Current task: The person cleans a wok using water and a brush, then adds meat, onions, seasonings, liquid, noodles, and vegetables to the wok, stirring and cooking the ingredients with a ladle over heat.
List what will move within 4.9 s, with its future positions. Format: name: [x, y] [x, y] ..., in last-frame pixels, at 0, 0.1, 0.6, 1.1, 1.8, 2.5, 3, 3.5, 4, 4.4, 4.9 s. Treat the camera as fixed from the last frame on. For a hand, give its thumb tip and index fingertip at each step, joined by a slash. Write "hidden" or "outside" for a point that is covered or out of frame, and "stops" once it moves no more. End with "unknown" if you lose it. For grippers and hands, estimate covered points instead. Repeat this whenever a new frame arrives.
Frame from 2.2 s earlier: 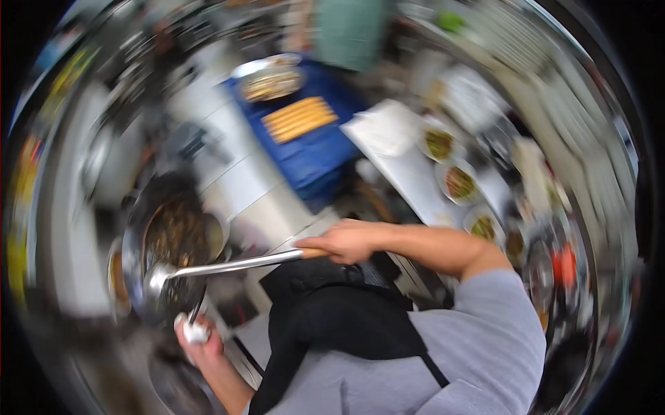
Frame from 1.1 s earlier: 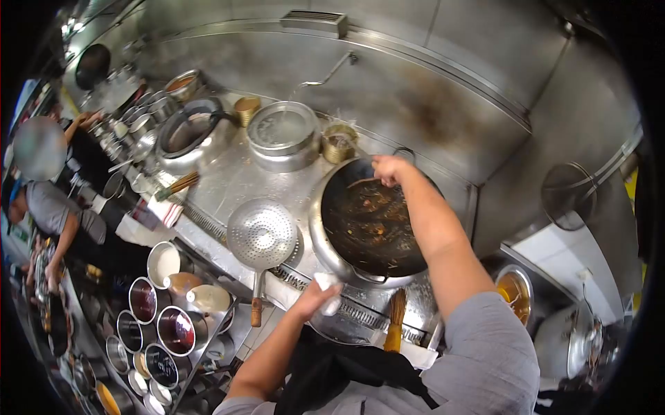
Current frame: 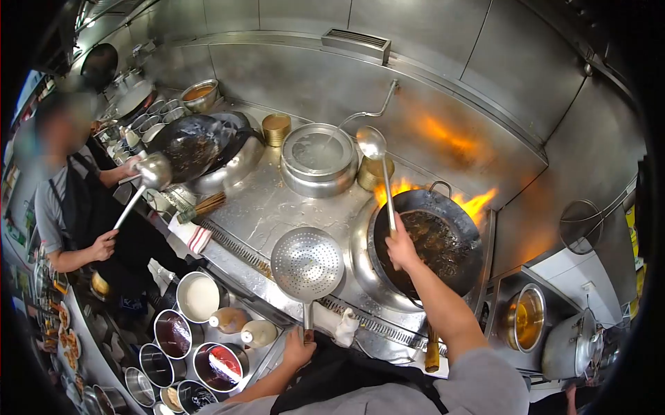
long steel ladle: [386, 187] [366, 174] [345, 181] [491, 248] [467, 293] [321, 173] [404, 184] [477, 292] [486, 275] [410, 218] [322, 169]
perforated steel skimmer: [308, 266] [307, 267] [310, 274] [332, 284] [334, 285] [298, 289] [373, 268] [449, 238] [442, 226] [322, 237] [308, 266]
left hand: [317, 344]/[298, 325] [316, 351]/[301, 338] [306, 341]/[307, 338] [319, 357]/[317, 345] [323, 361]/[318, 350] [286, 373]/[279, 356] [341, 344]/[337, 334] [434, 284]/[431, 279] [406, 301]/[403, 270] [326, 327]/[310, 298] [306, 339]/[294, 323]
right hand: [389, 240]/[397, 211] [368, 222]/[375, 195] [363, 188]/[362, 192] [499, 273]/[496, 255] [460, 362]/[473, 339] [317, 187]/[315, 187] [419, 198]/[415, 200] [490, 318]/[483, 298] [472, 317]/[484, 288] [410, 265]/[419, 233] [320, 172]/[322, 175]

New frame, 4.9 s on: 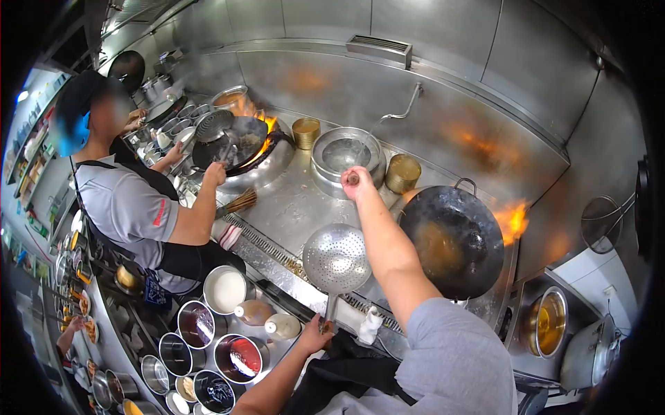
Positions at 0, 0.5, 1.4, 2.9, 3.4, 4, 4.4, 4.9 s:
long steel ladle: [351, 166] [428, 192] [424, 239] [465, 285] [394, 240] [539, 323] [466, 358] [472, 364]
bamboo wok brush: [461, 354] [461, 354] [462, 345] [535, 221] [477, 264] [542, 357] [514, 395] [492, 308]
left hand: [331, 333]/[320, 316] [354, 306]/[350, 287] [402, 206]/[397, 213] [486, 313]/[471, 314] [337, 219]/[343, 228] [568, 350]/[574, 339] [453, 406]/[460, 408] [371, 333]/[362, 310]
right hand: [350, 169]/[352, 172] [445, 214]/[445, 208] [453, 353]/[473, 341] [526, 250]/[532, 221] [477, 289]/[486, 264] [517, 377]/[538, 360] [494, 414]/[512, 398] [478, 337]/[498, 317]

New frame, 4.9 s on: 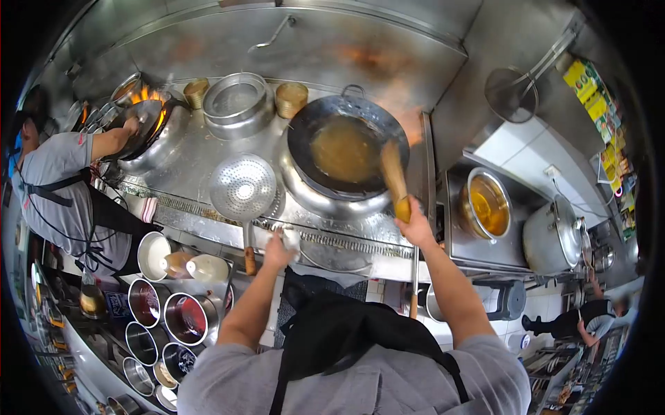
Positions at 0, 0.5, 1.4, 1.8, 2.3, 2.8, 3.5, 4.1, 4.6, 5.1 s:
white cloth: [289, 241] [261, 233] [282, 153] [283, 152] [282, 150] [282, 151] [284, 154] stops
bamboo wok brush: [396, 182] [315, 128] [368, 176] [328, 162] [337, 147] [327, 132] [335, 155] [337, 118] [370, 141] [373, 144]
left hand: [293, 249]/[275, 229] [268, 230]/[266, 222] [294, 155]/[282, 156] [293, 158]/[277, 153] [293, 158]/[278, 152] [294, 156]/[278, 151] [293, 161]/[279, 154] [298, 159]/[280, 156] stops
right hand: [399, 220]/[414, 195] [325, 138]/[325, 133] [377, 173]/[373, 167] [342, 167]/[341, 161] [347, 154]/[350, 150] [338, 148]/[343, 142] [350, 164]/[352, 156] [340, 136]/[343, 126] [375, 147]/[378, 146] [379, 150]/[380, 145]

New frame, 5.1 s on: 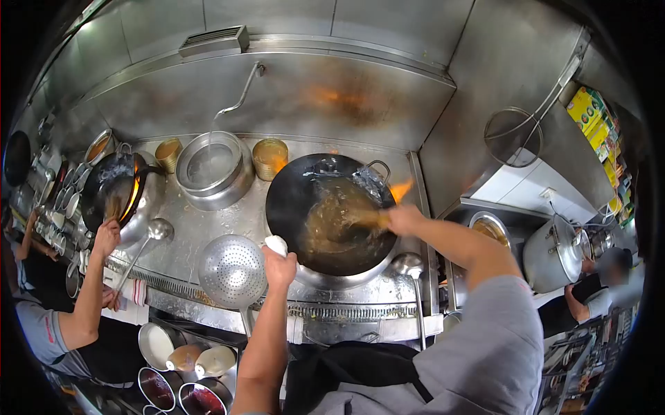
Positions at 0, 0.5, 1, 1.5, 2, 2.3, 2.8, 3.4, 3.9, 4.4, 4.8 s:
black wok: [331, 214] [331, 217] [332, 215] [332, 215] [332, 218] [333, 217] [331, 214] [323, 217] [330, 213] [357, 209] [329, 216]
white cloth: [276, 246] [275, 244] [276, 245] [277, 246] [276, 248] [279, 251] [279, 249] [271, 249] [295, 255] [348, 275] [276, 262]
bamboo wok brush: [369, 218] [381, 225] [324, 182] [359, 195] [391, 208] [318, 219] [318, 207] [449, 279] [457, 287] [443, 257] [461, 230]
left hand: [290, 253]/[270, 246] [288, 254]/[269, 247] [288, 251]/[273, 247] [292, 253]/[275, 245] [288, 257]/[278, 248] [293, 255]/[287, 250] [292, 257]/[288, 252] [286, 264]/[279, 253] [314, 271]/[296, 258] [363, 294]/[346, 270] [293, 280]/[275, 263]
right hand: [377, 226]/[377, 216] [389, 233]/[391, 229] [326, 209]/[331, 195] [365, 207]/[371, 204] [395, 222]/[396, 221] [329, 237]/[331, 224] [329, 223]/[332, 212] [452, 286]/[450, 277] [454, 290]/[449, 281] [433, 252]/[426, 250] [456, 233]/[450, 229]

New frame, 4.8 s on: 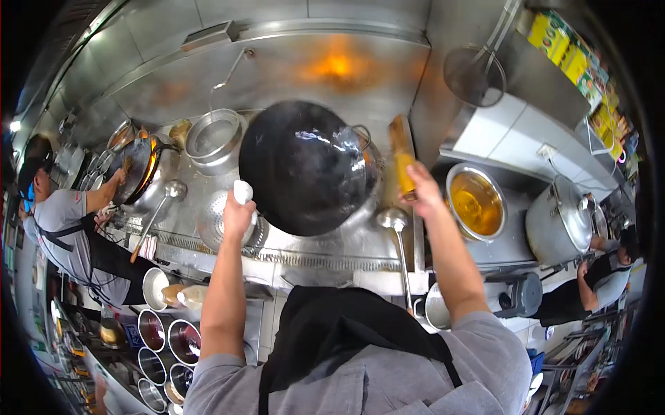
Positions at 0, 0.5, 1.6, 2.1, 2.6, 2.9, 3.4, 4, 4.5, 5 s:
black wok: [308, 168] [316, 167] [323, 167] [318, 166] [311, 166] stops
long steel ladle: [402, 261] [402, 261] [402, 261] [402, 261] [402, 261] [402, 261] [402, 261] [395, 296] [439, 336] [513, 288]
white cloth: [243, 193] [293, 214] [295, 214] [289, 215] [267, 265] [263, 271] stops
bamboo wok brush: [402, 156] [343, 131] [372, 121] [328, 186] [388, 227] [373, 253] [376, 253] [373, 259] stops
left hand: [253, 206]/[242, 193] [300, 210]/[300, 216] [301, 216]/[300, 217] [293, 211]/[293, 212] [271, 273]/[258, 256] [265, 291]/[242, 283] outside outside outside [311, 402]/[306, 395]
right hand: [407, 165]/[405, 164] [330, 139]/[339, 135] [371, 127]/[383, 121] [332, 192]/[333, 184] [391, 243]/[394, 232] [378, 264]/[378, 254] [368, 257]/[372, 255] [381, 325]/[390, 332] [429, 348]/[428, 331] [491, 312]/[506, 285]

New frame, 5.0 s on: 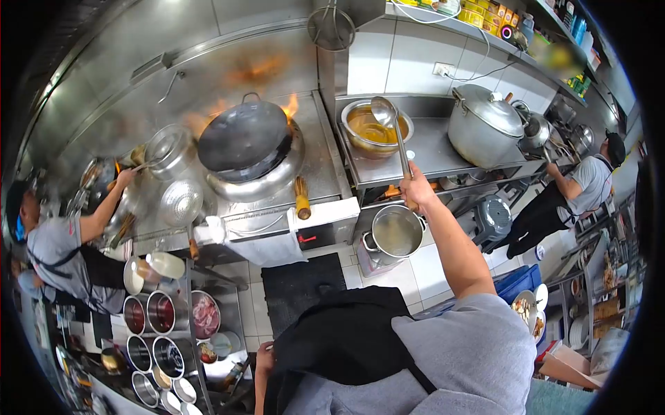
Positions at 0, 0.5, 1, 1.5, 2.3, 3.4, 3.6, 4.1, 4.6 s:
long steel ladle: [400, 147] [369, 92] [269, 109] [244, 160] outside outside outside outside [211, 176]
small steel bowl of sliced meat: outside outside outside outside outside outside outside outside [197, 281]
scoop of chopped red onion: hidden hidden hidden hidden hidden outside outside outside [197, 146]
left hand: [277, 346]/[271, 340] [254, 306]/[249, 304] [252, 324]/[247, 319] [312, 399]/[310, 397] outside outside outside outside [202, 301]/[189, 289]
right hand: [399, 185]/[408, 161] [396, 140]/[396, 126] [299, 150]/[297, 132] [292, 180]/[285, 163] [216, 411]/outside outside outside [223, 367]/[221, 363] [267, 220]/[263, 190]

